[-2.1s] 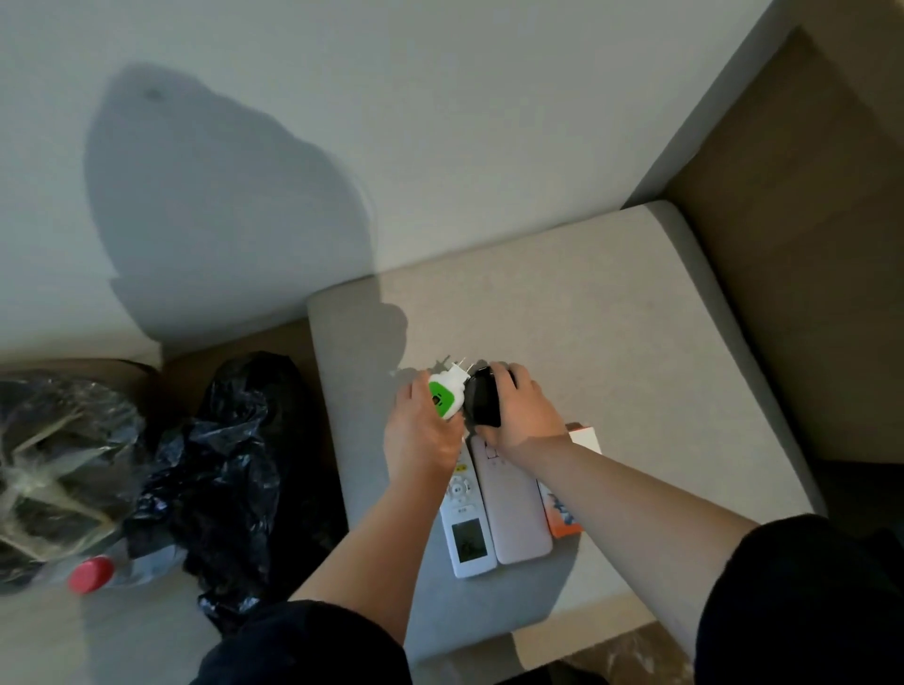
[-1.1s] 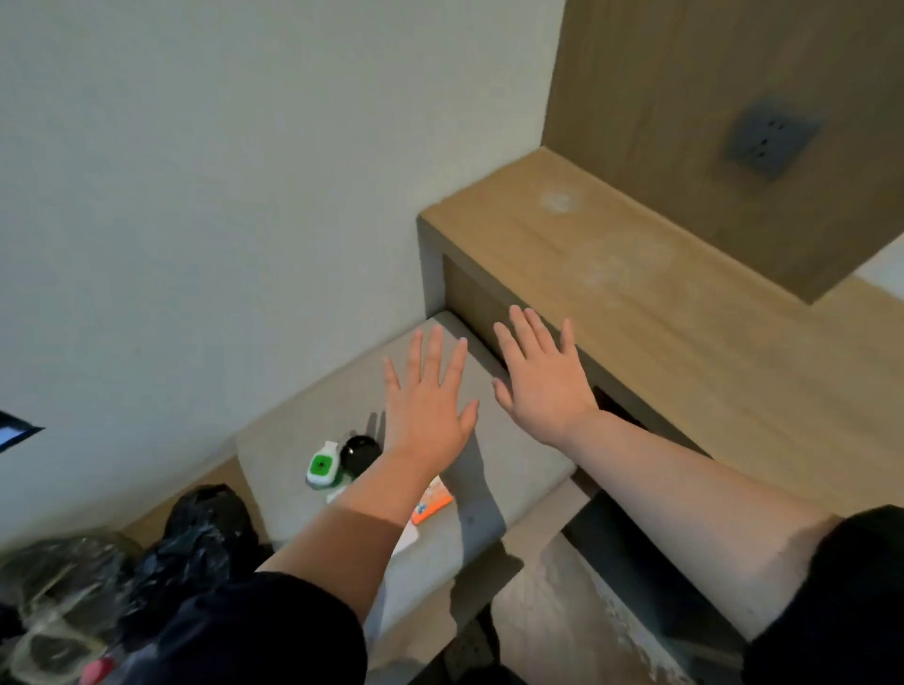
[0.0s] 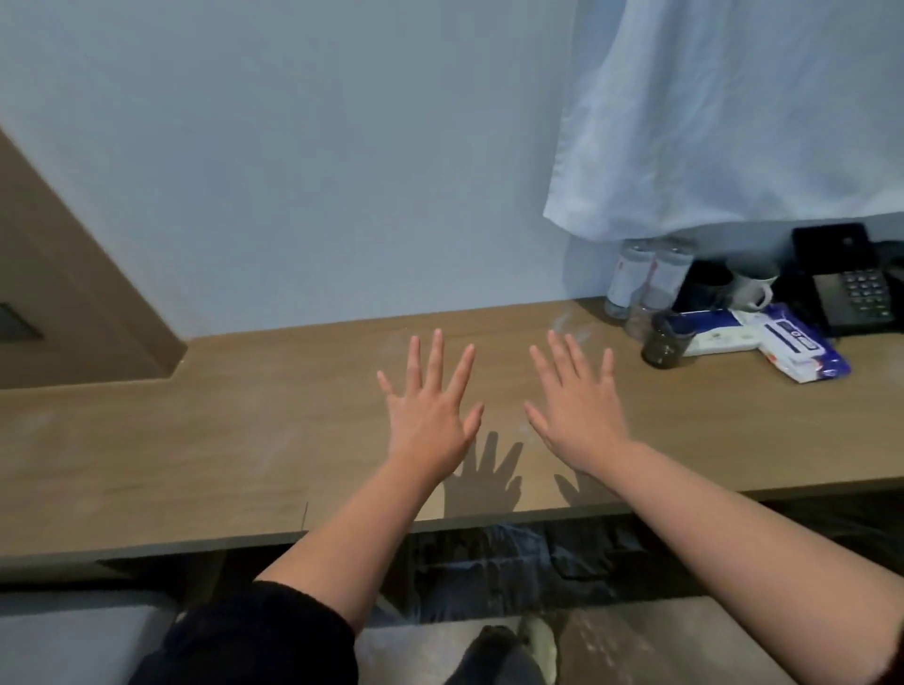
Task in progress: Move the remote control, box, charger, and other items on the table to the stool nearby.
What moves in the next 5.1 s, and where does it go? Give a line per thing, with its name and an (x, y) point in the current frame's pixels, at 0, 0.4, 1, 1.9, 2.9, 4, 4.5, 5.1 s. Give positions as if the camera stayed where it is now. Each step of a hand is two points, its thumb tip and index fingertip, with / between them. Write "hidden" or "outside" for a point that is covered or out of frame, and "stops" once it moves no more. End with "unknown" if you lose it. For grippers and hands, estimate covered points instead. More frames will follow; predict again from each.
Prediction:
dark tissue box: (893, 275) (893, 275) (893, 275) outside outside outside outside (746, 390)
left hand: (485, 398)/(468, 341) (611, 341)/(600, 293) (780, 319)/(760, 286) outside outside outside outside (771, 420)/(763, 443)
right hand: (520, 394)/(535, 337) (635, 331)/(648, 285) (803, 328)/(812, 294) outside outside outside outside (836, 348)/(834, 363)

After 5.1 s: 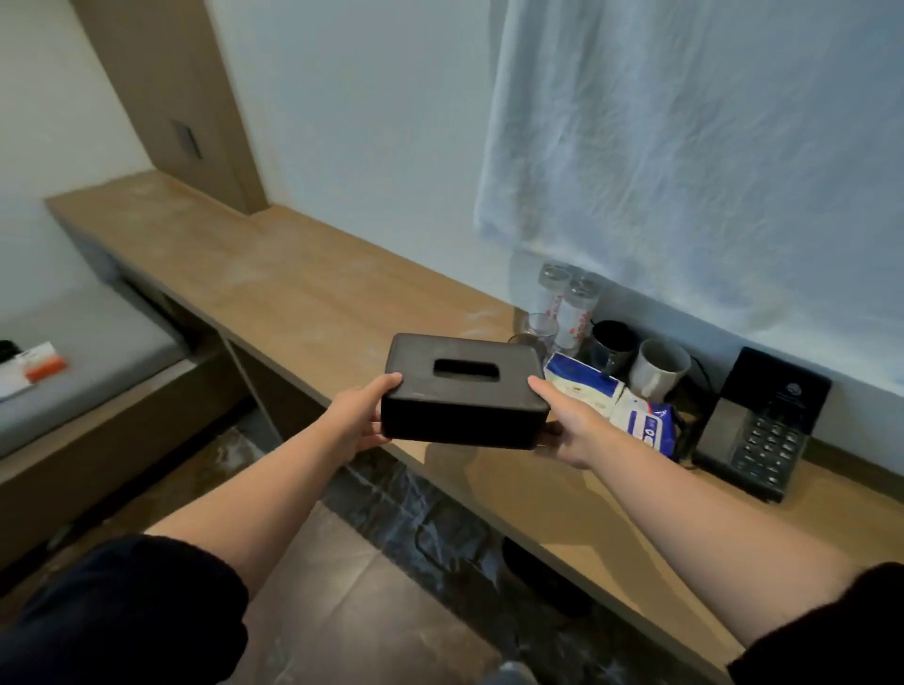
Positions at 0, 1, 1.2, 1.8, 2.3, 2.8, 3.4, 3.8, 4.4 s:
dark tissue box: (465, 387) (152, 242) (83, 231) (2, 224) outside outside outside outside outside
left hand: (400, 377)/(395, 396) (113, 260)/(117, 271) (43, 245)/(49, 259) outside outside outside outside outside outside
right hand: (522, 381)/(521, 396) (209, 240)/(221, 257) (147, 230)/(157, 246) (62, 226)/(68, 233) (38, 233)/(52, 240) (31, 261)/(30, 260) (20, 310)/(22, 312) (18, 313)/(37, 314) outside

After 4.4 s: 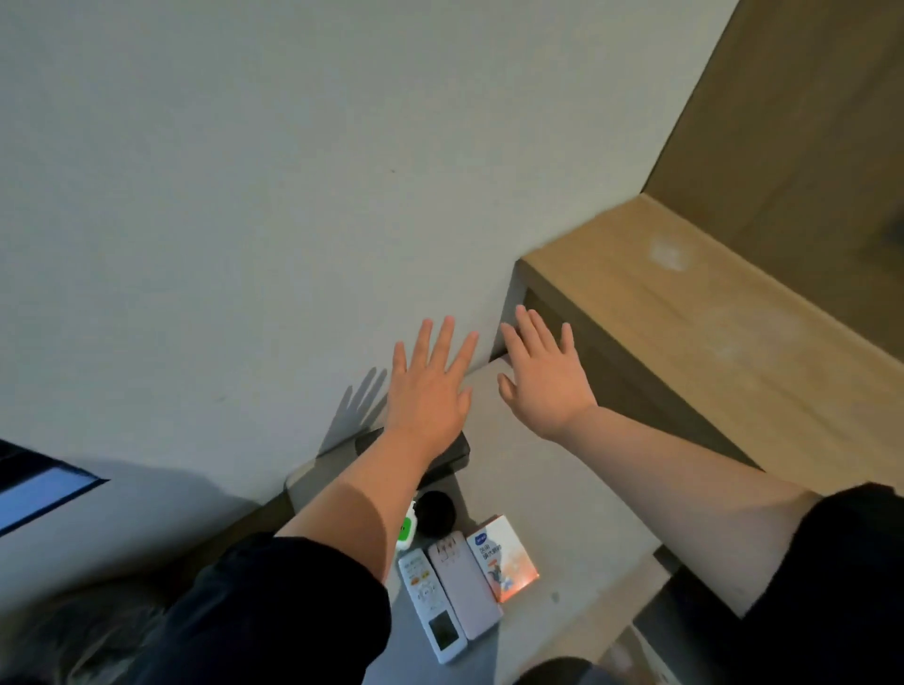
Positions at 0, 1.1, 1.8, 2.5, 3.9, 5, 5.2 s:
left hand: (471, 378)/(471, 322) outside unknown
right hand: (497, 370)/(506, 317) outside unknown

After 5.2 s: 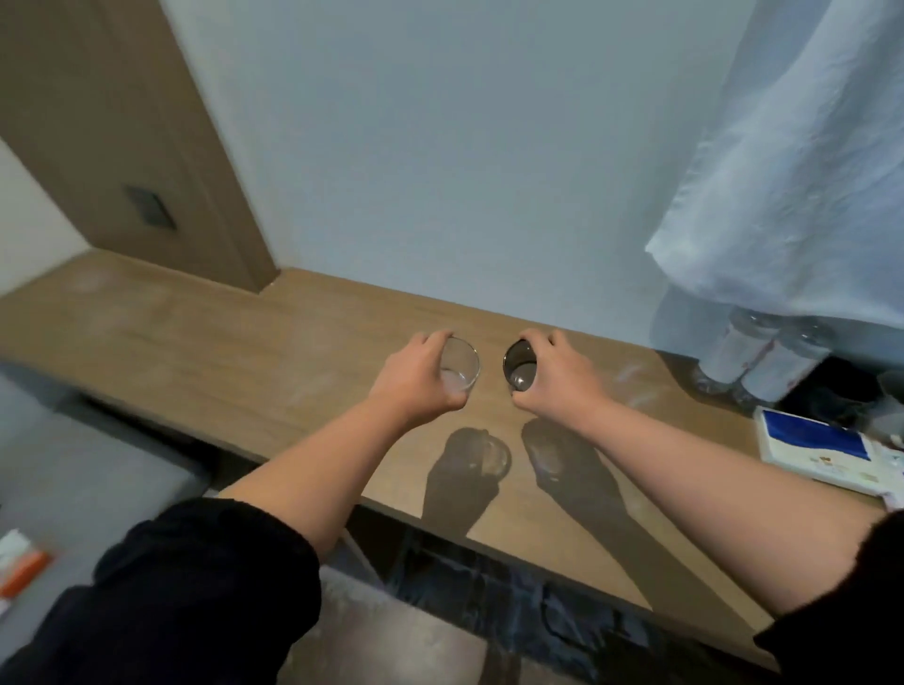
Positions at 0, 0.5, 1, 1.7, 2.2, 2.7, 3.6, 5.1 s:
clear drinking glass: (456, 363) (201, 337) (91, 316) outside outside outside outside outside
dark tinted drinking glass: (521, 364) (267, 329) (156, 308) outside outside outside outside outside
left hand: (466, 390)/(448, 328) (203, 355)/(179, 307) (103, 326)/(71, 293) outside outside outside outside outside
right hand: (514, 394)/(519, 337) (261, 357)/(268, 304) (151, 328)/(159, 291) outside outside outside outside outside

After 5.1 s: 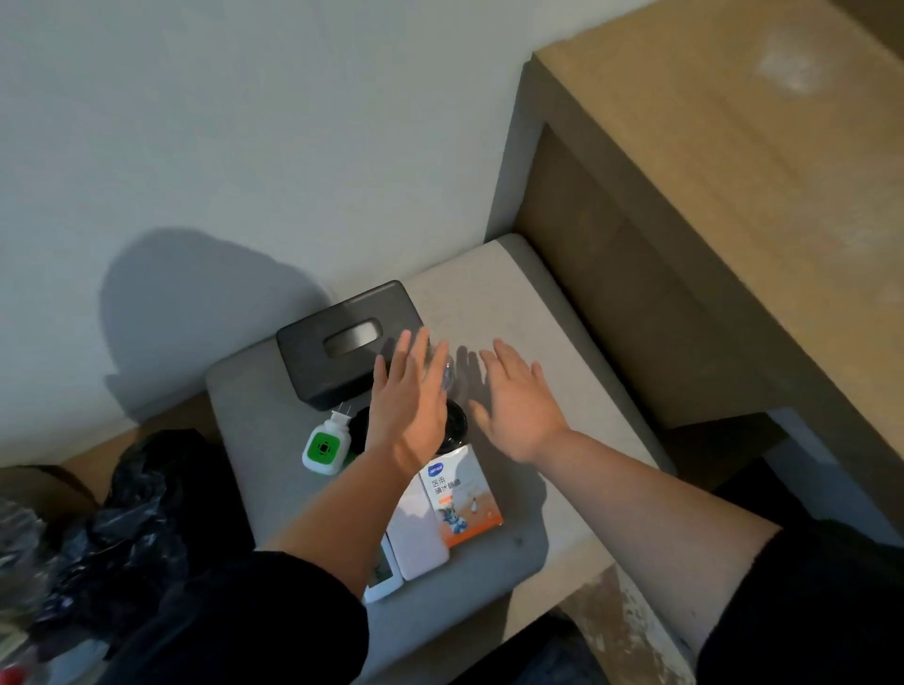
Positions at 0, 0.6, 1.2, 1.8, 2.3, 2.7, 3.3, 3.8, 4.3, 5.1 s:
left hand: (437, 386)/(435, 335) (693, 348)/(749, 209) unknown
right hand: (470, 396)/(482, 342) (764, 384)/(845, 268) unknown

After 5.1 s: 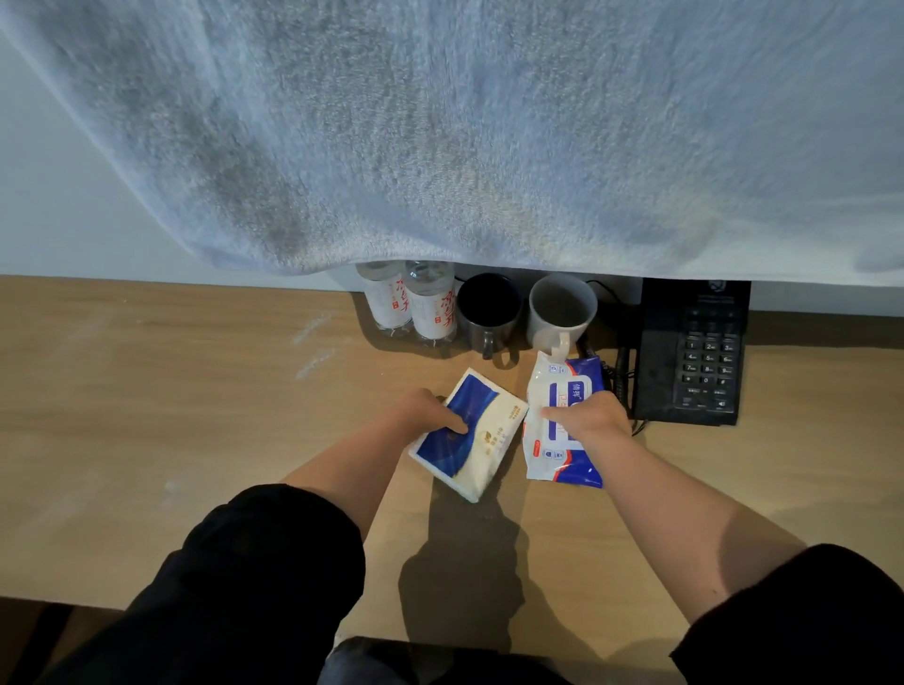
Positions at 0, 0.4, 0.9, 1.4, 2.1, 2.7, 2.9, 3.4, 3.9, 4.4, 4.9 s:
blue and cream tissue pack: (469, 434) (479, 430) (443, 433) (197, 485) outside outside outside outside outside outside outside
purple and white wet wipes pack: (565, 419) (569, 432) (553, 445) (277, 498) outside outside outside outside outside outside outside
left hand: (466, 428)/(443, 415) (486, 423)/(467, 424) (442, 437)/(432, 439) (177, 498)/(172, 484) outside outside outside outside outside outside outside
right hand: (543, 411)/(582, 407) (551, 428)/(580, 423) (532, 444)/(557, 433) (272, 488)/(292, 472) outside outside outside outside outside outside outside

